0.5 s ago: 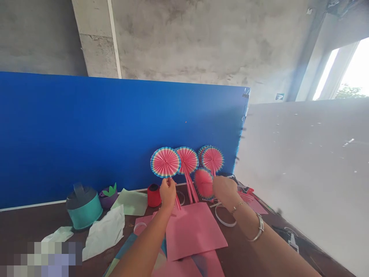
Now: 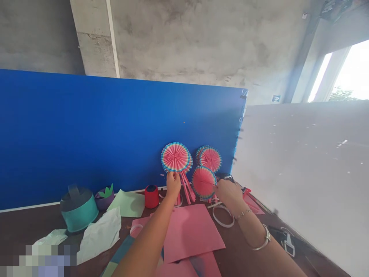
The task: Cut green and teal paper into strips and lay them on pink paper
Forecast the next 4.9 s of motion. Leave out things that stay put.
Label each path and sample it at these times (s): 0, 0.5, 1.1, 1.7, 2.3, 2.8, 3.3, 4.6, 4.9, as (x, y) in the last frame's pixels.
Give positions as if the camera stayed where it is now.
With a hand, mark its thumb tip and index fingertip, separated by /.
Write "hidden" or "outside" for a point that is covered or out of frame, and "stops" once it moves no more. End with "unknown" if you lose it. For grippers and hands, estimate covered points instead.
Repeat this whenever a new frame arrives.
bunch of pink pleated paper fans: (175, 158) (181, 157) (166, 155) (167, 161) (161, 159) (155, 154) (170, 154) (173, 159) (171, 160)
pink pleated paper fan: (204, 182) (210, 186) (202, 157) (191, 162) (189, 160) (183, 156) (182, 160) hidden hidden
left hand: (179, 172)/(176, 169) (185, 171)/(181, 167) (168, 171)/(169, 172) (173, 176)/(169, 174) (168, 176)/(168, 175) (160, 175)/(163, 176) (171, 170)/(170, 170) (173, 178)/(173, 174) (173, 180)/(172, 176)
right hand: (218, 186)/(218, 189) (223, 193)/(224, 199) (205, 171)/(206, 183) (196, 179)/(196, 183) (197, 175)/(196, 187) (177, 173)/(175, 180) (173, 180)/(172, 183) (174, 183)/(172, 178) (175, 183)/(173, 179)

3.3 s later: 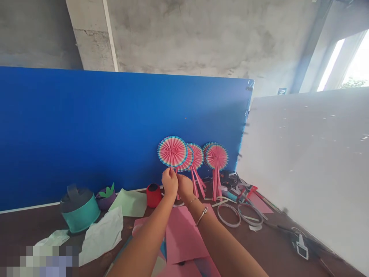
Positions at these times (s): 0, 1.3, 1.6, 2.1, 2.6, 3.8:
bunch of pink pleated paper fans: (172, 152) (175, 157) (173, 158) (173, 159) (171, 158) (164, 162)
pink pleated paper fan: (185, 158) hidden hidden hidden hidden (193, 156)
left hand: (174, 168)/(172, 167) (176, 176)/(176, 172) (176, 178)/(175, 174) (180, 177)/(177, 173) (175, 182)/(174, 174) (174, 184)/(174, 180)
right hand: (176, 179)/(175, 181) (177, 181)/(175, 176) (178, 181)/(176, 177) (180, 189)/(177, 185) (174, 192)/(170, 185) (192, 177)/(191, 180)

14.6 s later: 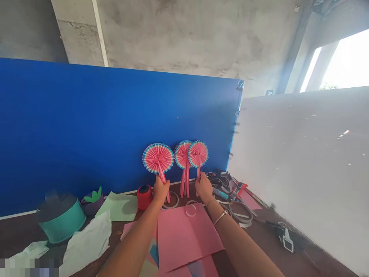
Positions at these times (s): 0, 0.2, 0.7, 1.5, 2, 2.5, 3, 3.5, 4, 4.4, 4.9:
small pink paper sheet: (188, 235) (188, 235) (188, 235) (188, 235) (188, 235) (188, 235) (193, 223) (191, 226) (191, 222) stops
left hand: (168, 179)/(163, 177) (167, 182)/(163, 178) (167, 181)/(161, 178) (166, 181)/(162, 179) (169, 192)/(160, 179) outside/(160, 248) outside/(155, 273) (141, 274)/outside (130, 266)/(134, 245) (132, 267)/(138, 244) unknown
right hand: (199, 179)/(198, 175) (201, 178)/(199, 174) (202, 180)/(201, 177) (197, 182)/(199, 182) (201, 181)/(206, 176) (177, 276)/(167, 247) (194, 219)/(184, 199) (181, 244)/(169, 222) (174, 254)/(160, 250) (177, 259)/(164, 251) (175, 266)/(160, 268)

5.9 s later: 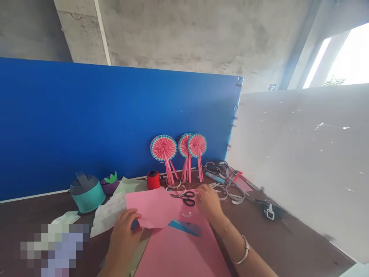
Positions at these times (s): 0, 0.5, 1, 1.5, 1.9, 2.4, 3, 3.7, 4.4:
small pink paper sheet: (155, 208) (150, 215) (148, 217) (145, 212) (137, 213) (133, 211) stops
thin white tape roll: (219, 192) (214, 180) (185, 212) (186, 214) (180, 205) (181, 200) (177, 203) (170, 209) (188, 199)
left hand: (135, 224)/(142, 219) (106, 224)/(115, 207) (158, 246)/(160, 225) (149, 228)/(154, 222) (137, 226)/(149, 213) (151, 233)/(158, 219) (160, 236)/(165, 211) (154, 223)/(156, 226) (140, 213)/(138, 218)
right hand: (198, 195)/(195, 196) (209, 181)/(207, 185) (184, 241)/(181, 228) (196, 235)/(195, 229) (182, 221)/(180, 225) (182, 214)/(176, 217) (172, 216)/(175, 227) (167, 223)/(173, 232) (187, 200)/(184, 206)

